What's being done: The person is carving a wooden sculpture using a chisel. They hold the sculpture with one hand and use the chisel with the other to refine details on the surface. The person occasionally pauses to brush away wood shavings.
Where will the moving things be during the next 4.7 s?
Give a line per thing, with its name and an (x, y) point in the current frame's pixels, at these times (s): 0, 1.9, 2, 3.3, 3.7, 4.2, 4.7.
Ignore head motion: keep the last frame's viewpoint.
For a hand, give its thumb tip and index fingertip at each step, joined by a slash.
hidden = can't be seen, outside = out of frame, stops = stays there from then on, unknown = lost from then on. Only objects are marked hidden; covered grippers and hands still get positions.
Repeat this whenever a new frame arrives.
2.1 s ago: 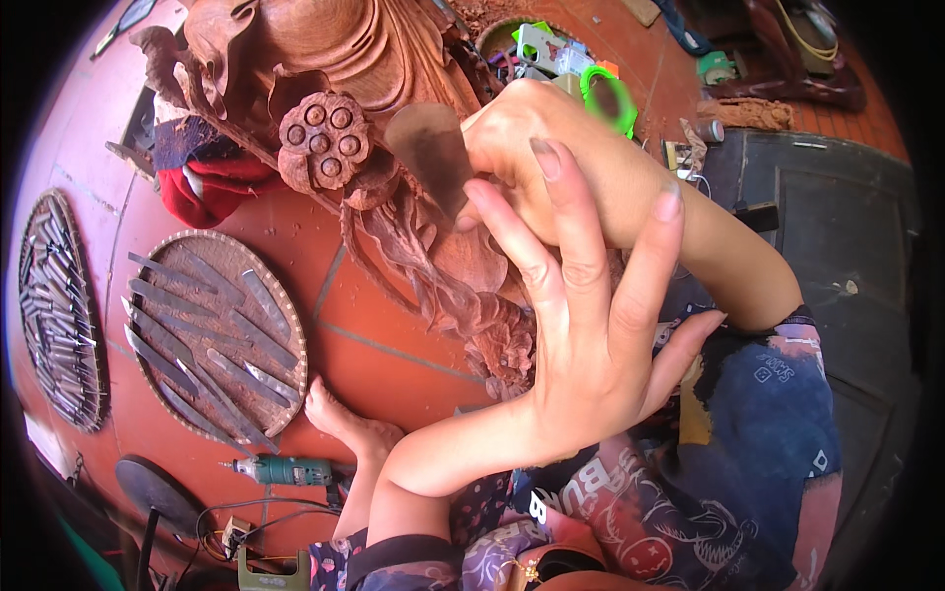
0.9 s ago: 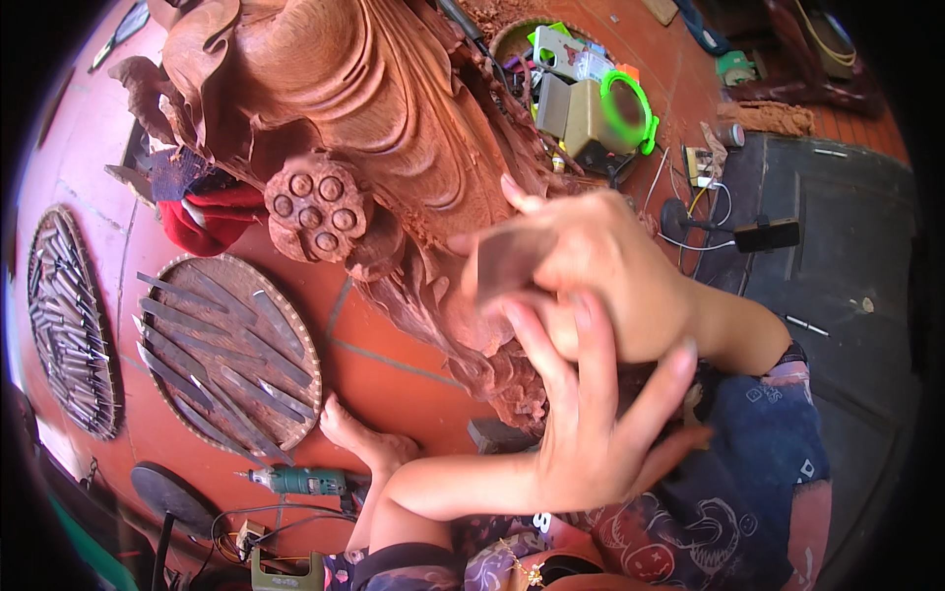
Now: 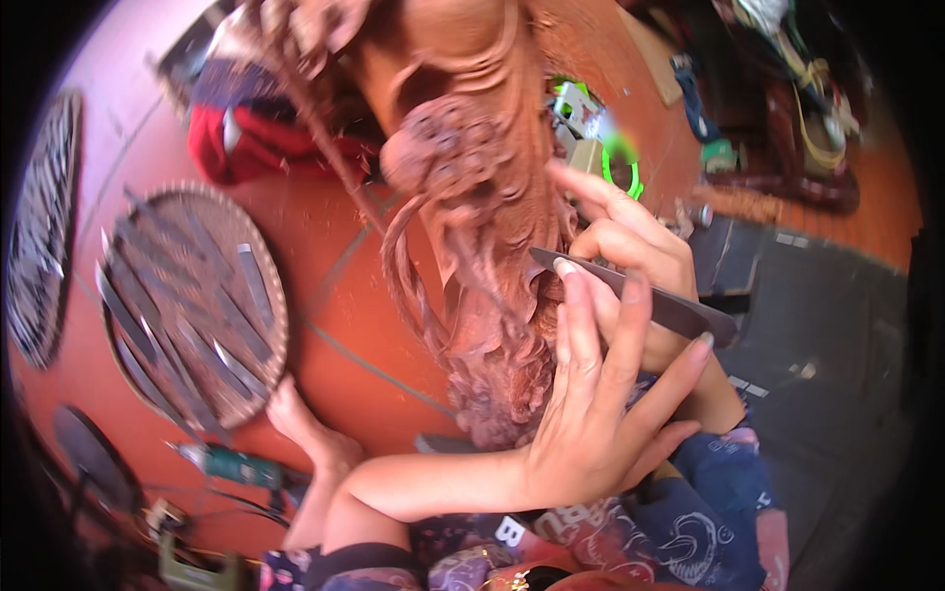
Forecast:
flat metal carving chisel: (635, 295) (600, 278) (600, 281) (593, 281) (636, 235) (623, 264) (627, 260)
left hand: (679, 424)/(711, 339) (743, 461)/(702, 304) (739, 462)/(690, 309) (701, 412)/(683, 298) (714, 393)/(696, 272) (712, 412)/(671, 292) (703, 402)/(653, 279)
right hand: (565, 277)/(584, 265) (613, 504)/(643, 324) (596, 480)/(618, 311) (559, 391)/(574, 350) (578, 264)/(587, 248) (561, 269)/(571, 255) (546, 271)/(561, 250)

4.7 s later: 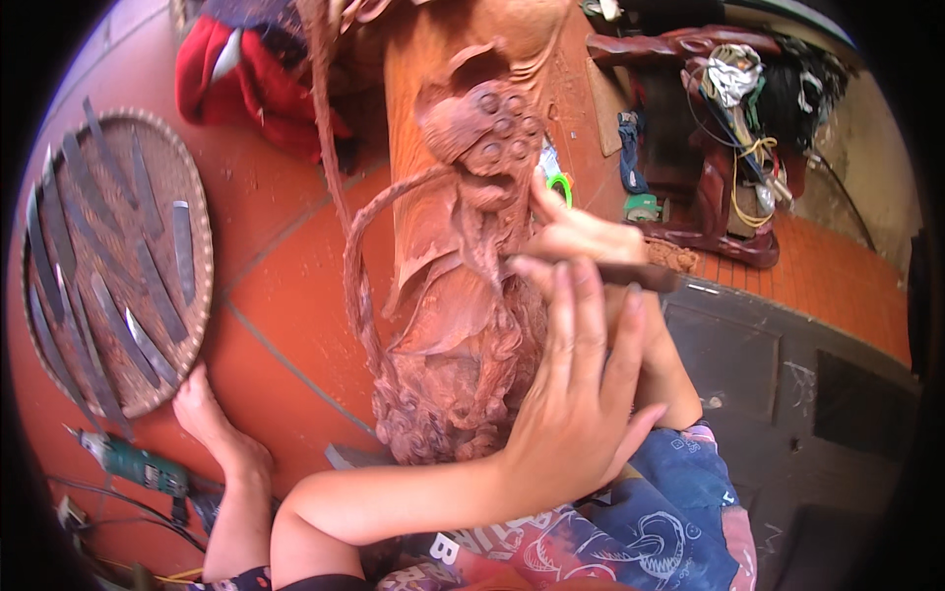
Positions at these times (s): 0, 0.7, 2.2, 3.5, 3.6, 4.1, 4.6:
flat metal carving chisel: (598, 272) (586, 302) (587, 285) (607, 260) (583, 297) (605, 251) (579, 275)
left hand: (655, 405)/(630, 287) (620, 431)/(637, 329) (632, 414)/(636, 303) (629, 402)/(638, 289) unknown
right hand: (514, 275)/(531, 257) (528, 279)/(530, 266) (538, 270)/(545, 257) (530, 275)/(536, 251) (527, 285)/(532, 261) (531, 264)/(541, 242) (531, 267)/(528, 257)

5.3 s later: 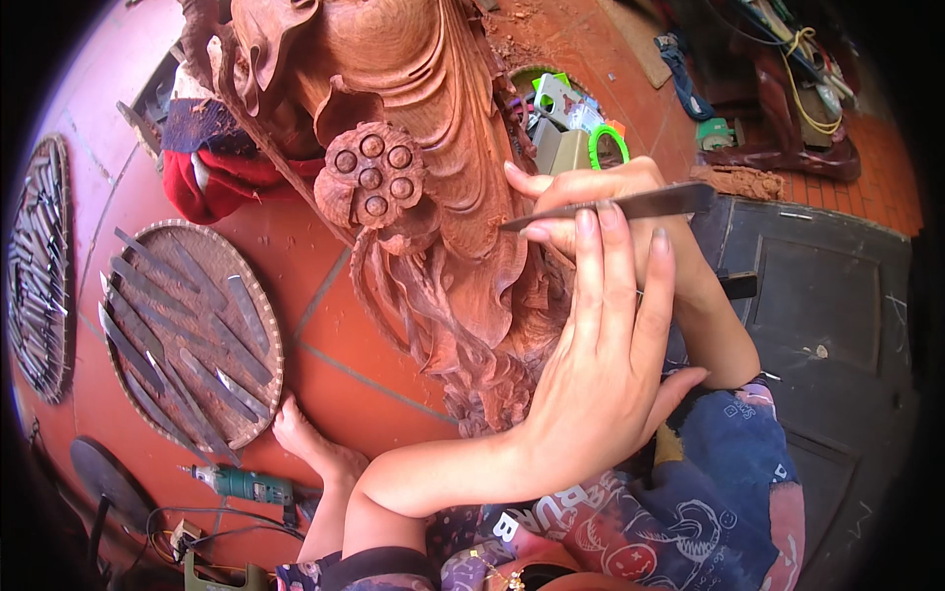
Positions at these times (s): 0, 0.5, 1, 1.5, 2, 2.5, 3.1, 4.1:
flat metal carving chisel: (613, 208) (619, 216) (594, 228) (596, 266) (621, 231) (607, 204) (604, 231) (598, 234)
left hand: (681, 379)/(649, 240) (678, 385)/(666, 256) (659, 366)/(647, 243) (664, 372)/(635, 250) (668, 362)/(650, 233) (662, 355)/(631, 227) (657, 357)/(617, 221) (671, 365)/(612, 229)
right hand: (527, 262)/(538, 234) (536, 240)/(530, 219) (536, 254)/(529, 234) (534, 266)/(523, 244) (549, 255)/(533, 231) (550, 233)/(532, 223) stops

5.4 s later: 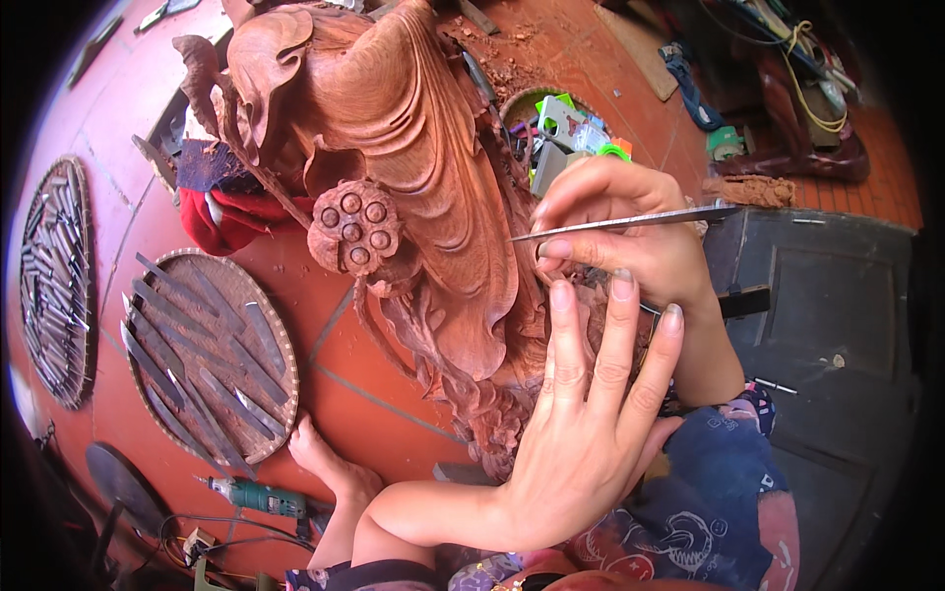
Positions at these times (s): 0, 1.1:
flat metal carving chisel: (628, 222) (600, 213)
left hand: (668, 420)/(674, 301) (646, 373)/(620, 245)
right hand: (552, 252)/(544, 228) (524, 262)/(504, 249)

